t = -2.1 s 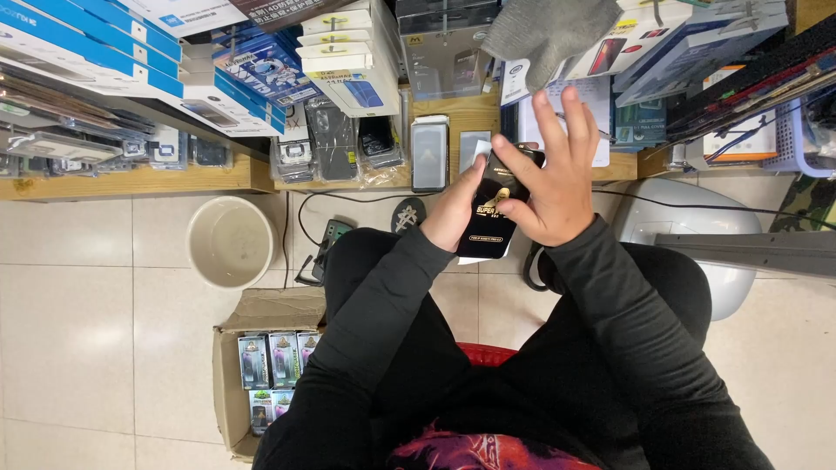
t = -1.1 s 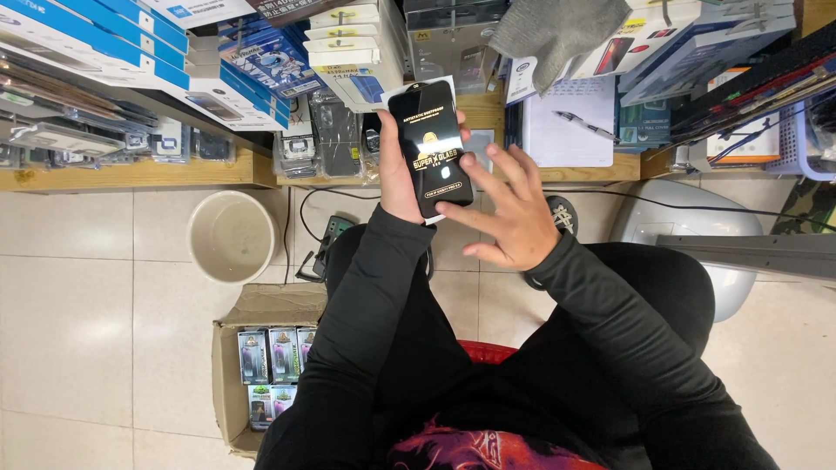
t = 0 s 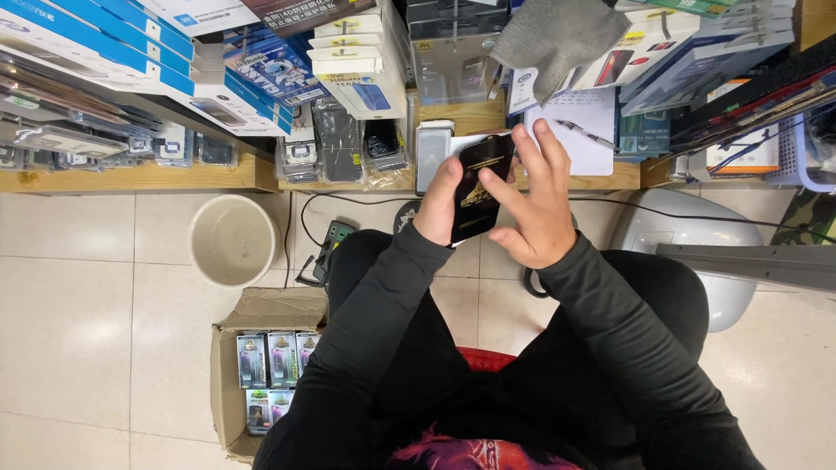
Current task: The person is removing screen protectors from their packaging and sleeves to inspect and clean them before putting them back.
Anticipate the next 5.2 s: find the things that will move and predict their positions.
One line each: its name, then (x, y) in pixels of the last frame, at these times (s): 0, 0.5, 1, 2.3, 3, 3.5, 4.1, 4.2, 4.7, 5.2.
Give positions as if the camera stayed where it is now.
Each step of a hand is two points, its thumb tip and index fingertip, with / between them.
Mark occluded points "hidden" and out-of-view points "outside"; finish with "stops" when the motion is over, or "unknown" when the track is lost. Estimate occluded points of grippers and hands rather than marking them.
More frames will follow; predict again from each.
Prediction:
black glass screen protector with gold logo: (478, 188) (490, 195) (486, 187) (424, 141) (436, 140) (459, 155) (515, 194) (515, 178) (554, 177) (556, 183)
translucent white sleeve: (472, 188) (484, 196) (481, 186) (424, 145) (431, 144) (442, 159) (495, 189) (495, 180) (482, 168) (488, 171)
left hand: (457, 153)/(511, 135) (468, 169)/(508, 147) (456, 151)/(491, 138) (372, 115)/(396, 83) (384, 114)/(400, 88) (437, 124)/(444, 92) (534, 207)/(525, 123) (537, 204)/(513, 115) (501, 165)/(478, 107) (507, 168)/(486, 112)
right hand: (494, 240)/(476, 173) (517, 204)/(511, 133) (531, 184)/(518, 123) (492, 219)/(475, 165) (472, 239)/(459, 185) (483, 251)/(458, 210) (556, 178)/(527, 140) (537, 173)/(539, 122) (610, 132)/(568, 103) (612, 133)/(554, 109)

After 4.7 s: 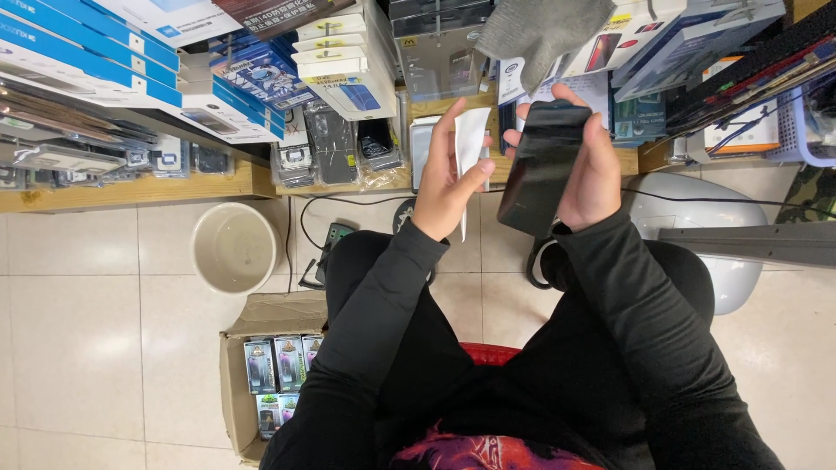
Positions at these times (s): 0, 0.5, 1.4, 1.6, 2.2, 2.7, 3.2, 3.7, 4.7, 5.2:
black glass screen protector with gold logo: (543, 168) (545, 174) (542, 176) (541, 175) (536, 174) (535, 176) (512, 159) (486, 165) stops
translucent white sleeve: (470, 163) (477, 165) (480, 167) (480, 168) (479, 168) (477, 167) (489, 166) (469, 177) (470, 183) (468, 184)
left hand: (488, 160)/(463, 101) (495, 162)/(472, 106) (494, 161)/(478, 109) (494, 160)/(479, 111) (489, 156)/(479, 119) (490, 156)/(487, 127) (518, 172)/(497, 114) (460, 160)/(494, 132) (457, 162)/(508, 140) (453, 152)/(499, 137)
right hand: (596, 120)/(554, 92) (598, 121)/(540, 99) (598, 124)/(531, 106) (596, 122)/(529, 106) (589, 120)/(521, 104) (590, 125)/(520, 104) (540, 145)/(539, 102) (553, 121)/(549, 133) (550, 132)/(573, 172) (542, 133)/(564, 171)

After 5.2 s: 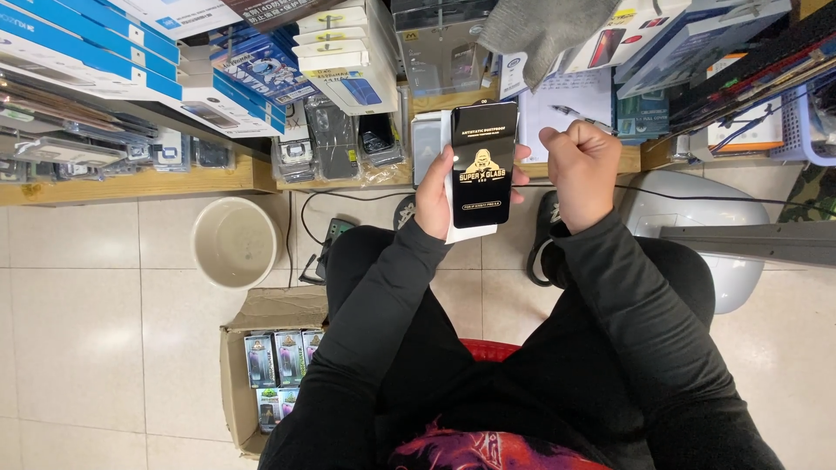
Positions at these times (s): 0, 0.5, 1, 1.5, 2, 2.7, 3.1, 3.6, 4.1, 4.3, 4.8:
black glass screen protector with gold logo: (483, 164) (482, 165) (476, 159) (483, 166) (454, 146) (497, 190) (498, 182) (523, 151) (585, 119) (570, 122) (542, 138)
translucent white sleeve: (469, 179) (468, 179) (465, 176) (469, 178) (446, 160) (480, 196) (477, 188) (505, 157) (490, 150) (490, 154) (511, 162)
left hand: (454, 147)/(500, 132) (454, 147)/(500, 132) (445, 142)/(499, 129) (452, 149)/(503, 133) (419, 119)/(479, 117) (485, 153)/(523, 174) (485, 156)/(517, 162) (496, 158)/(516, 136) (494, 157)/(495, 145) (488, 157)/(496, 140) (522, 178)/(529, 138)
right hand: (544, 129)/(565, 167) (540, 129)/(561, 167) (538, 128)/(560, 166) (537, 130)/(550, 168) (448, 261)/(422, 216) (526, 194)/(499, 129) (547, 162)/(537, 97) (542, 125)/(551, 98) (664, 88)/(636, 70) (644, 89)/(625, 74) (569, 116)/(592, 80)

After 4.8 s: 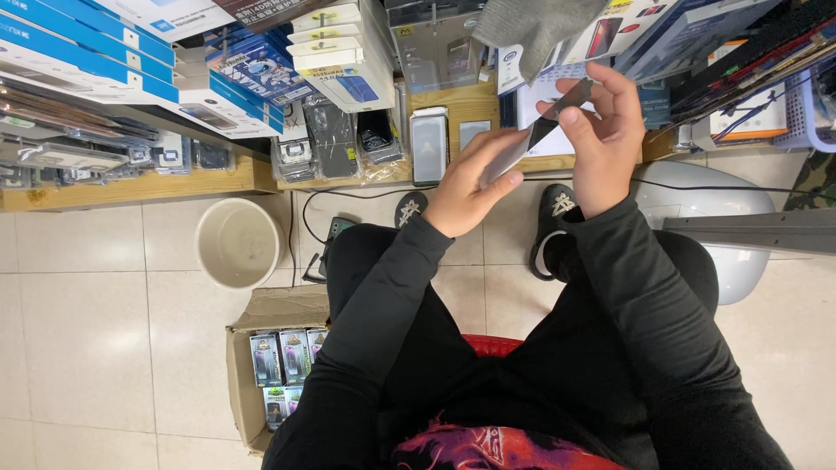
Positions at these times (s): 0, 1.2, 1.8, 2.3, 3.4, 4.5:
black glass screen protector with gold logo: (538, 131) (468, 156) (495, 159) (501, 188) (450, 133) (427, 145)
translucent white sleeve: (508, 155) (468, 153) (495, 159) (501, 188) (450, 131) (427, 145)
left hand: (519, 172)/(525, 131) (456, 118)/(462, 118) (477, 139)/(476, 150) (506, 145)/(504, 161) (393, 94)/(400, 87) (417, 157)/(423, 150)
right hand: (564, 107)/(587, 70) (459, 202)/(461, 215) (475, 163)/(472, 184) (518, 132)/(520, 163) (468, 175)/(469, 207) (495, 193)/(495, 179)

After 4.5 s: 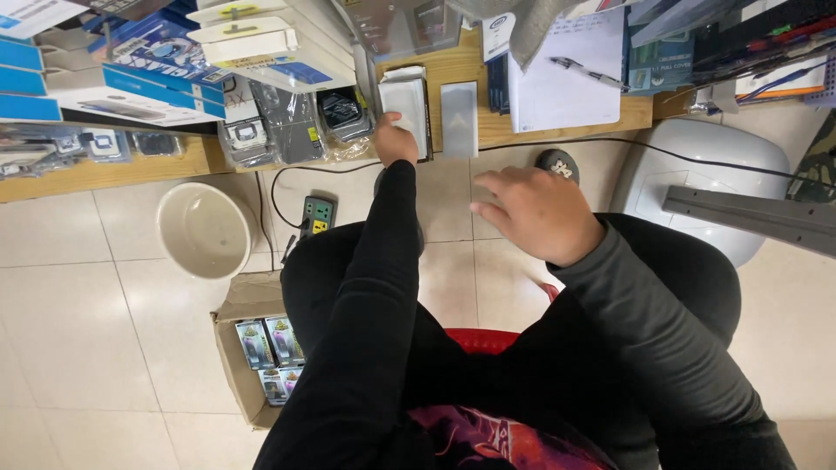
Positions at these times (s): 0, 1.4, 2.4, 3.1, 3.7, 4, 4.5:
black glass screen protector with gold logo: (460, 120) (459, 122) (473, 187) (491, 183) (424, 322) (443, 323) (430, 287)
translucent white sleeve: (460, 120) (459, 122) (473, 187) (491, 183) (424, 322) (443, 325) (432, 299)
left hand: (391, 127)/(398, 119) (456, 152)/(457, 165) (454, 206)/(456, 212) (466, 212)/(469, 211) (373, 242)/(485, 225) (375, 253)/(504, 257) (370, 217)/(482, 223)
right hand: (482, 206)/(481, 186) (455, 244)/(456, 219) (609, 170)/(625, 197) (604, 112)/(557, 141) (446, 295)/(452, 312) (452, 286)/(450, 293) (446, 302)/(447, 295)

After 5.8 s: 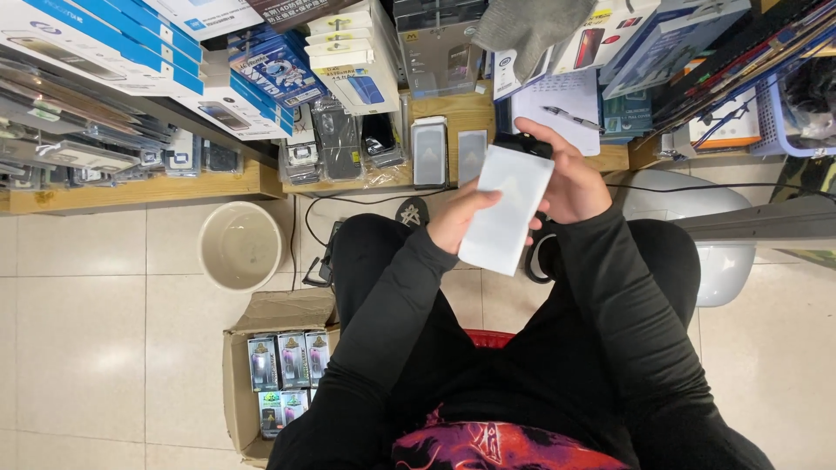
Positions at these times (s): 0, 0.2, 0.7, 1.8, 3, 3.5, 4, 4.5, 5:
black glass screen protector with gold logo: (511, 196) (523, 204) (598, 137) (492, 191) (455, 175) (487, 196) (450, 173) (489, 201) (445, 169)
translucent white sleeve: (506, 210) (519, 224) (527, 231) (483, 196) (452, 179) (476, 194) (446, 176) (479, 197) (442, 171)
left hand: (508, 194)/(532, 181) (517, 202)/(544, 191) (515, 206)/(570, 205) (469, 166)/(514, 162) (423, 146)/(475, 136) (463, 166)/(507, 166) (419, 143)/(477, 139) (469, 172)/(508, 178) (413, 142)/(466, 139)
right hand: (560, 157)/(523, 127) (573, 153)/(520, 122) (668, 99)/(622, 80) (523, 186)/(520, 124) (460, 256)/(435, 211) (516, 192)/(507, 131) (444, 266)/(420, 223) (509, 198)/(492, 142) (447, 276)/(419, 229)

